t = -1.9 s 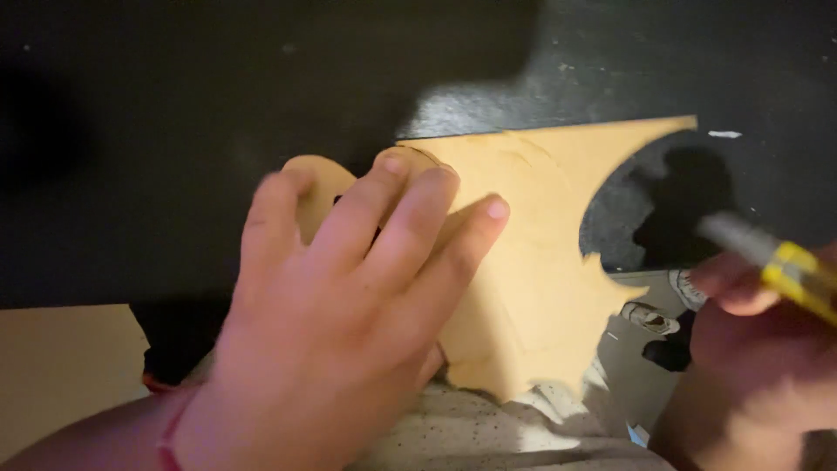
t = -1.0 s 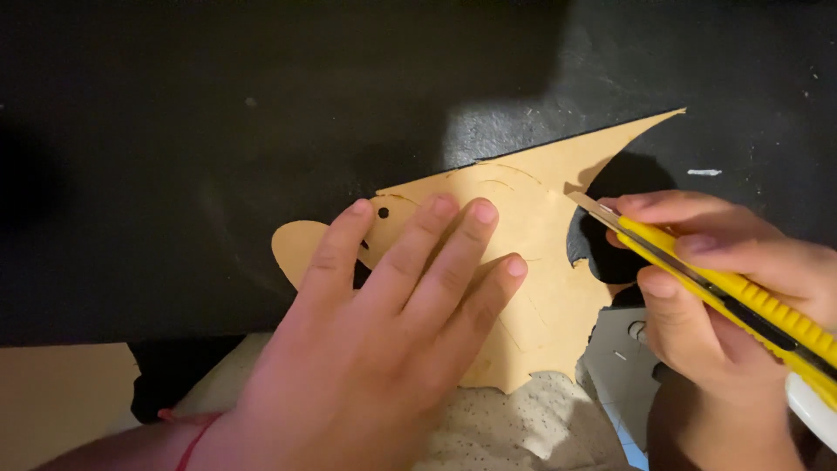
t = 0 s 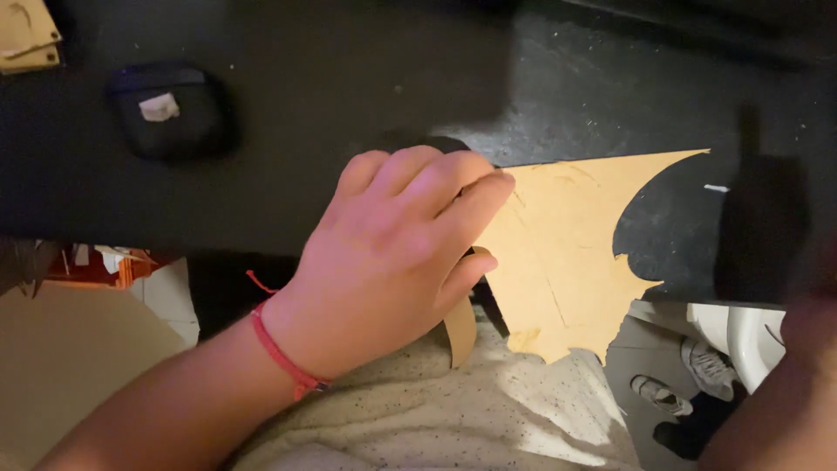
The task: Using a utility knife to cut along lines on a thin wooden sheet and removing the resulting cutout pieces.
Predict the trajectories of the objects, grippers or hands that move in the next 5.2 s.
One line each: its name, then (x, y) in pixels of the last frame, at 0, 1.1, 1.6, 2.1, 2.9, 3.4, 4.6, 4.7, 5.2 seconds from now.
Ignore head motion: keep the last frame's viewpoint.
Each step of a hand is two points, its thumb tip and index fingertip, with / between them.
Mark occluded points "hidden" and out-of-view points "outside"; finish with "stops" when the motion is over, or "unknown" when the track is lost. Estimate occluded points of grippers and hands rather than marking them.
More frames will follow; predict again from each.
thin wooden sheet with letter outline: (536, 249) (521, 230) (516, 225) (517, 220) (510, 220) (508, 222) stops
yellow utility knife: hidden (625, 300) (626, 301) (636, 298) (617, 301) (610, 303) (600, 306) stops
left hand: (478, 255)/(496, 191) (483, 235)/(500, 187) (481, 240)/(499, 183) (484, 231)/(502, 179) (478, 234)/(476, 212) (480, 240)/(458, 228) stops
right hand: outside/(813, 238) (558, 229)/(597, 221) (561, 223)/(603, 226) (566, 231)/(613, 219) (566, 220)/(596, 226) (564, 223)/(588, 227) (553, 236)/(574, 238) stops

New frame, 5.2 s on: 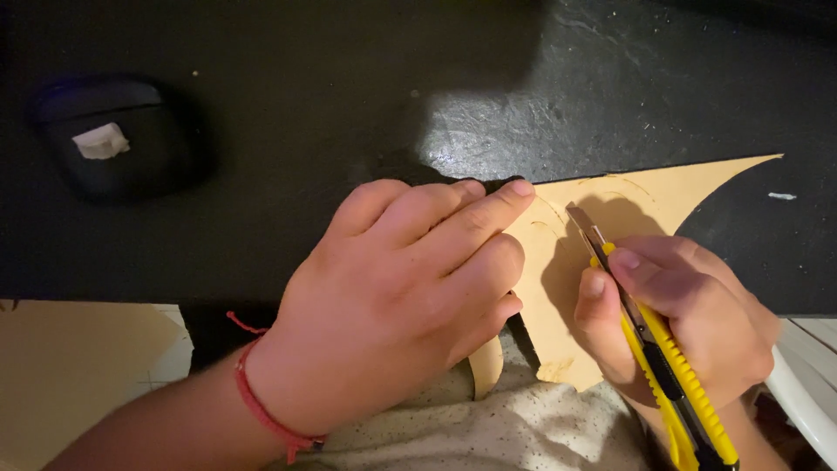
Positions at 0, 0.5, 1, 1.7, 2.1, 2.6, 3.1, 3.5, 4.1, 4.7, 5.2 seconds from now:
thin wooden sheet with letter outline: (551, 262) (556, 259) (556, 262) (557, 263) (555, 261) (560, 258) (553, 259) (555, 262) (565, 268) (570, 322) (836, 433)
yellow utility knife: (659, 353) (700, 349) (680, 354) (685, 356) (683, 357) (698, 350) (676, 352) (681, 360) (726, 364) outside outside
left hand: (513, 276)/(494, 267) (514, 280)/(492, 269) (516, 283)/(493, 271) (516, 285)/(494, 272) (515, 279)/(492, 271) (517, 277)/(496, 269) (514, 268)/(495, 270) (515, 277)/(494, 266) (521, 281)/(494, 274) (512, 258)/(509, 258) outside
right hand: (598, 265)/(619, 268) (611, 275)/(633, 281) (600, 266)/(623, 300) (601, 274)/(619, 267) (603, 282)/(620, 277) (610, 275)/(626, 260) (600, 275)/(618, 274) (596, 282)/(608, 280) (624, 283)/(635, 280) (812, 227)/outside outside/(800, 290)

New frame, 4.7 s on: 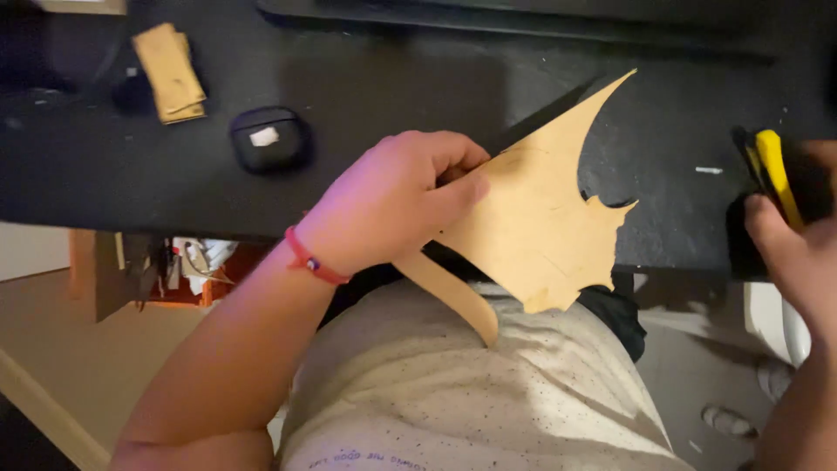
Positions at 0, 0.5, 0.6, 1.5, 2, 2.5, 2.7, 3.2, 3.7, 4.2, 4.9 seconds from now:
thin wooden sheet with letter outline: (523, 229) (702, 283) (713, 302) (667, 331) (649, 351) (661, 381) (621, 310) (533, 299) (509, 222) (483, 186) (477, 169)
yellow utility knife: (772, 177) (824, 208) (824, 208) (824, 208) (824, 208) (824, 208) (824, 208) (796, 163) (677, 158) (543, 73) (534, 82)
left hand: (479, 183)/(484, 195) (600, 299)/(591, 324) (605, 316)/(587, 349) (603, 291)/(533, 322) (606, 317)/(525, 336) (682, 369)/(558, 374) (610, 253)/(526, 303) (544, 202)/(456, 240) (493, 139)/(426, 172) (500, 96)/(436, 151) (530, 85)/(439, 117)
right hand: (760, 202)/(793, 162) (794, 329)/(716, 227) (790, 338)/(719, 245) (739, 357)/(744, 253) (718, 379)/(722, 267) (716, 403)/(713, 315) (679, 299)/(671, 233) (815, 194)/(826, 199) (708, 217)/(730, 191) (619, 170)/(626, 142) (670, 191)/(649, 174)

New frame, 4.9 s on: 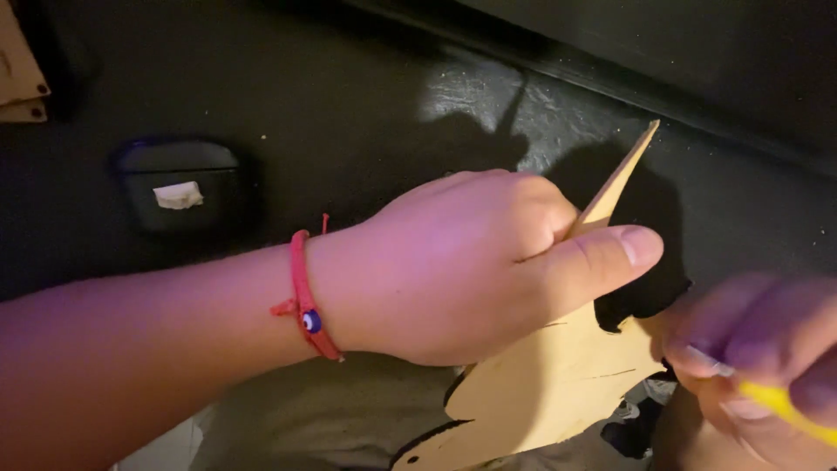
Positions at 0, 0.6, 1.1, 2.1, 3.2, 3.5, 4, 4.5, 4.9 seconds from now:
thin wooden sheet with letter outline: (549, 364) (538, 363) (542, 362) (614, 456) outside outside (561, 359) (587, 387) (587, 387)
yellow utility knife: (785, 403) (766, 375) (762, 382) hidden outside outside outside outside outside
left hand: (644, 234)/(497, 256) (606, 263)/(555, 278) (551, 269)/(588, 246) (769, 382)/(522, 332) unknown
right hand: (788, 428)/(773, 405) (699, 376)/(693, 334) (673, 369)/(686, 337) outside outside outside outside outside outside

